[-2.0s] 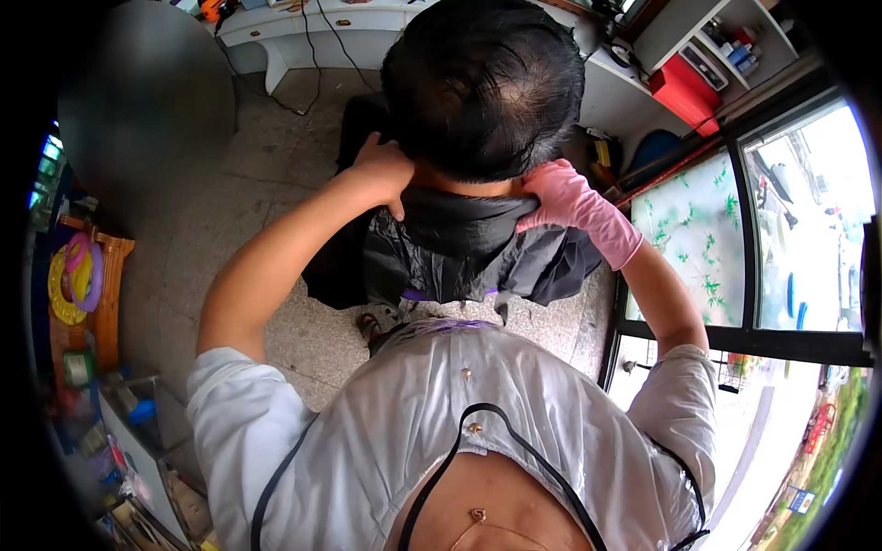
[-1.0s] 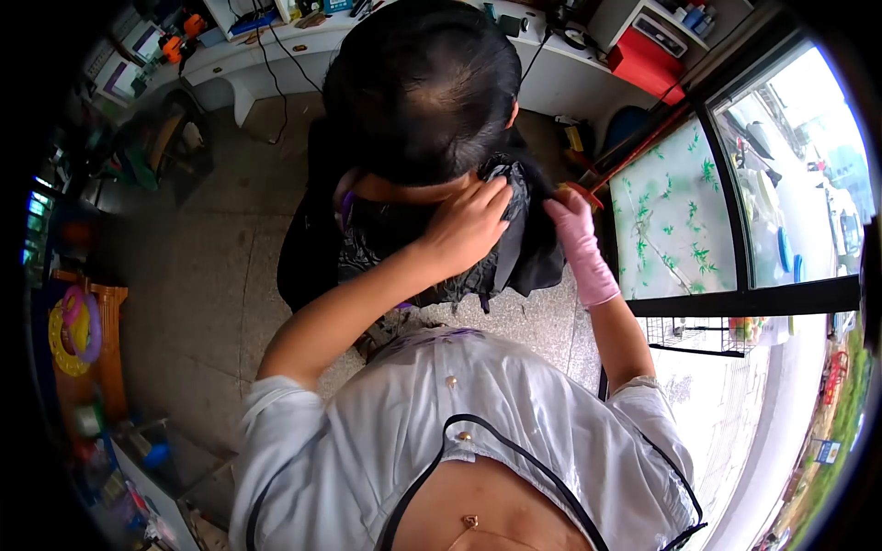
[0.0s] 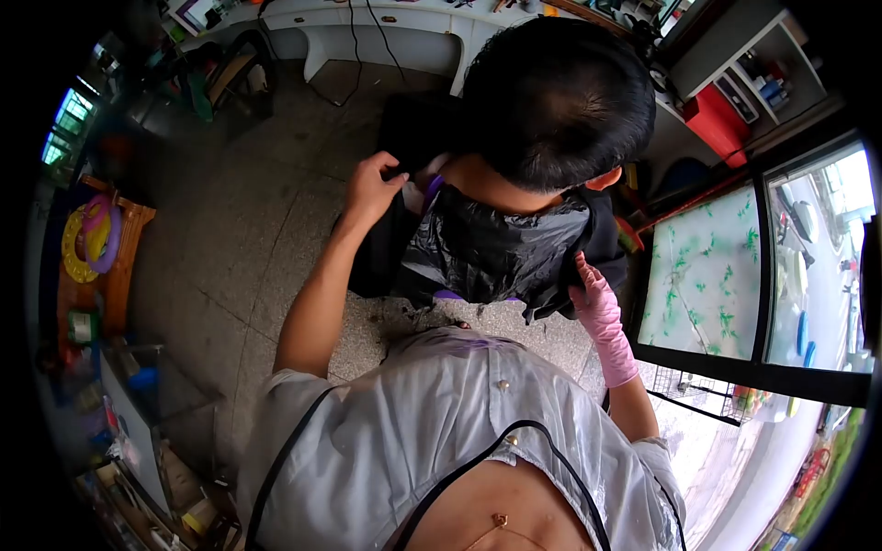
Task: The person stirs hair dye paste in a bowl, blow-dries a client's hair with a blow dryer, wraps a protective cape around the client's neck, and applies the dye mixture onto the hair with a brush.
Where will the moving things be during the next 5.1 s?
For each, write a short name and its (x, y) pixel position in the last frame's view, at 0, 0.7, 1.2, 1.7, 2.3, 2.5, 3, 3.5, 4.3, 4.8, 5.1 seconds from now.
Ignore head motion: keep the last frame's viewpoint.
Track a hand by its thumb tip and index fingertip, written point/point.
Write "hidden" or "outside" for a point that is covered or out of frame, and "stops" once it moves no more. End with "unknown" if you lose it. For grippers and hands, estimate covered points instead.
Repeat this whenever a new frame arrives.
black bowl of white dye paste: (658, 81) (658, 81) (658, 81) (658, 81) (658, 81) (658, 81) (663, 80) (713, 136) (720, 232) (593, 410) (520, 473)
black tint brush with comb: hidden hidden hidden hidden (673, 94) (673, 94) (670, 87) (712, 149) (714, 258) (576, 442) (499, 497)
left hand: (405, 174)/(393, 162) (424, 331)/(433, 319) (433, 230)/(426, 197) (698, 274)/(700, 268) (670, 105)/(668, 107) (660, 90)/(659, 93) (656, 87)/(655, 90) (699, 135)/(696, 139) (721, 268)/(709, 249) (597, 425)/(588, 410) (519, 487)/(502, 467)
right hand: (574, 291)/(578, 256) (550, 348)/(553, 322) (603, 363)/(607, 348) (719, 310)/(711, 310) (737, 256)/(730, 260) (735, 220)/(728, 225) (729, 186)/(722, 190) (729, 152)/(716, 150) (729, 244)/(723, 241) (636, 431)/(632, 421) (509, 504)/(477, 484)

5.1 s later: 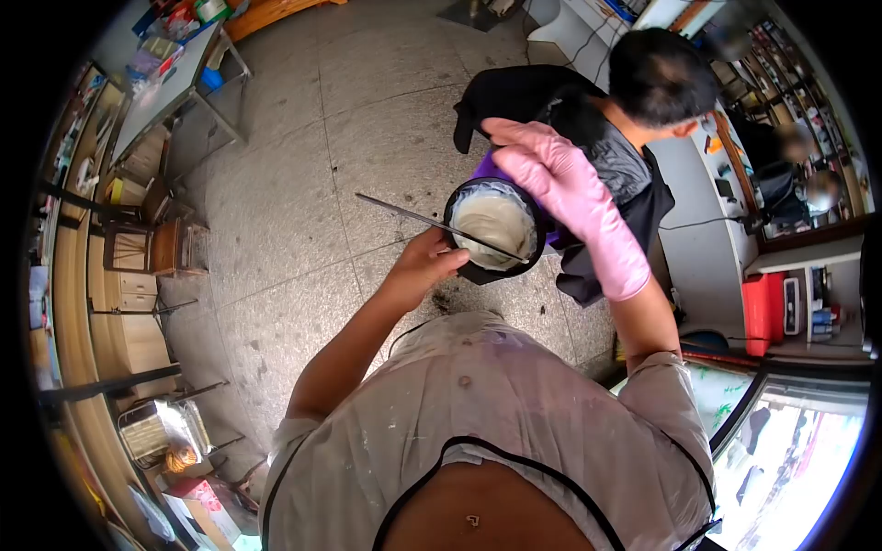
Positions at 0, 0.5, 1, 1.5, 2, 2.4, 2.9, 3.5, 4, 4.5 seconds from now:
black bowl of white dye paste: (492, 227) (406, 116) (398, 71) (408, 63) (476, 92) (554, 85) (569, 82) (552, 75) stops
black tint brush with comb: (448, 229) (367, 98) (400, 41) (420, 79) (499, 102) (567, 106) (663, 92) (656, 101) (662, 87) (697, 112)
left hand: (467, 254)/(466, 234) (357, 113)/(390, 116) (362, 55)/(390, 74) (391, 42)/(409, 65) (459, 60)/(474, 89) (531, 43)/(551, 78) (552, 41)/(568, 74) (544, 40)/(554, 72) stops
right hand: (498, 172)/(493, 136) (434, 84)/(438, 95) (428, 36)/(420, 32) (427, 91)/(429, 100) (500, 132)/(508, 112) (565, 126)/(569, 114) (657, 109)/(661, 107) (643, 133)/(661, 96) (658, 103)/(666, 100) (699, 124)/(694, 132)

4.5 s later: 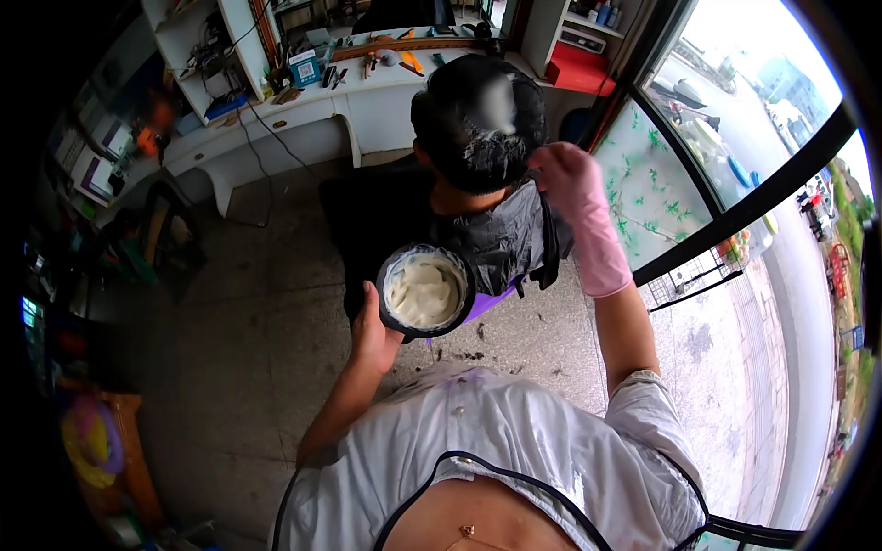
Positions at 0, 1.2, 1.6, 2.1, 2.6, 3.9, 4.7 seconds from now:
black bowl of white dye paste: (425, 291) (443, 288) (447, 288) (454, 286) stops
black tint brush with comb: (517, 138) (503, 138) (492, 114) (483, 137) (479, 110) (469, 151) (481, 166)
left hand: (365, 281)/(399, 276) (390, 314)/(414, 285) (398, 317)/(416, 286) (402, 315)/(421, 288) (401, 311)/(422, 285) stops
right hand: (545, 154)/(542, 160) (554, 169)/(531, 144) (538, 139)/(517, 117) (517, 136)/(490, 118) (509, 127)/(498, 123) (515, 168)/(486, 143) (518, 176)/(493, 159)

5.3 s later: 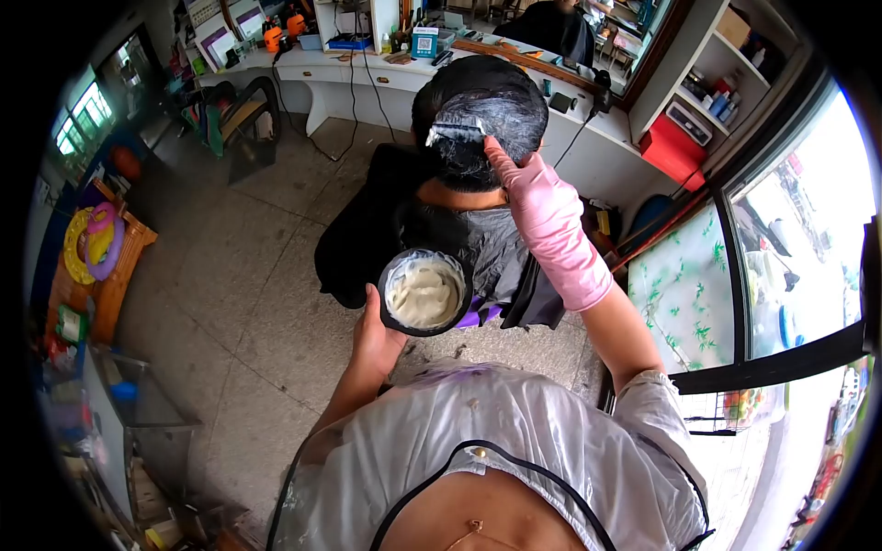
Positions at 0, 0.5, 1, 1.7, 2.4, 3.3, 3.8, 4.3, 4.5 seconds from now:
black tint brush with comb: (477, 139) (504, 190) (516, 165) (491, 170) (506, 135) (476, 169) (503, 189) (527, 157) (540, 164)
right hand: (522, 184)/(496, 149) (533, 215)/(517, 192) (531, 207)/(526, 174) (512, 193)/(510, 195) (542, 184)/(524, 149) (523, 189)/(488, 161) (537, 220)/(518, 186) (534, 191)/(543, 174) (549, 193)/(554, 174)

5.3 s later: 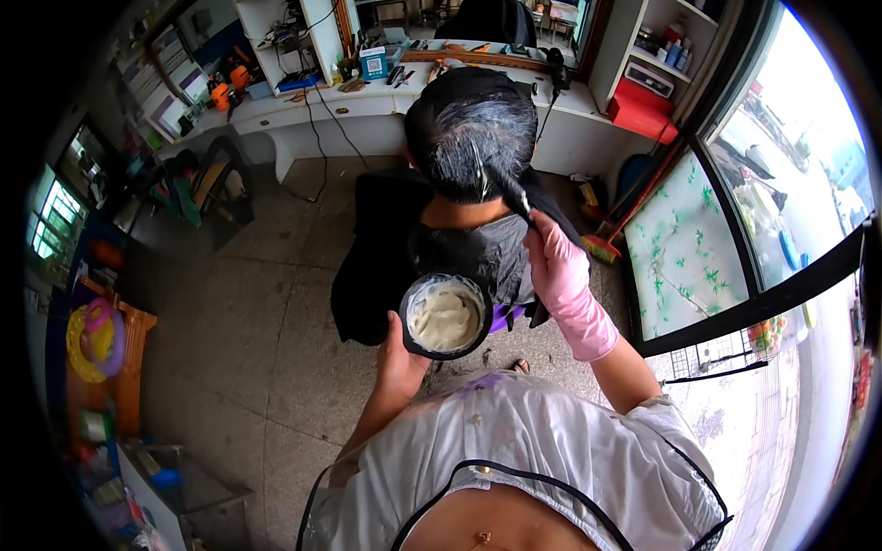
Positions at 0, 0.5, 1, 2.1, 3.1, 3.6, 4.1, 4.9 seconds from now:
black tint brush with comb: (520, 202) (458, 190) (499, 182) (511, 209) (517, 228) (493, 163) (485, 179) (521, 165)
right hand: (531, 234)/(530, 216) (483, 217)/(481, 199) (503, 210)/(507, 191) (517, 242)/(518, 221) (529, 252)/(527, 235) (500, 197)/(501, 178) (491, 215)/(488, 192) (518, 197)/(515, 183)

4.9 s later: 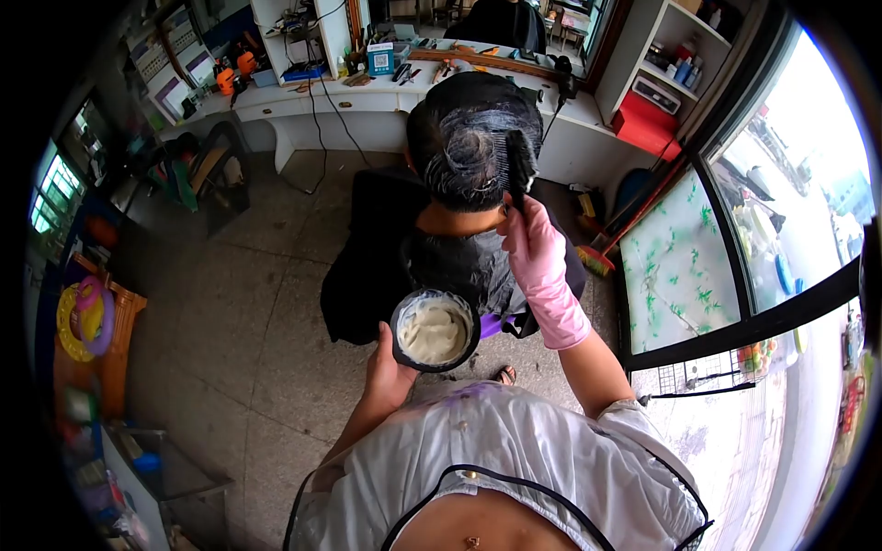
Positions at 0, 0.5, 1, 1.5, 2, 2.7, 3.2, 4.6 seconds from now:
black tint brush with comb: (521, 180) (426, 219) (533, 179) (508, 187) (511, 172) (488, 219) (449, 188) (539, 178)
right hand: (515, 213)/(514, 198) (459, 240)/(457, 226) (528, 201)/(532, 195) (505, 213)/(510, 209) (505, 199)/(513, 198) (503, 255)/(509, 254) (465, 223)/(468, 211) (525, 199)/(520, 196)

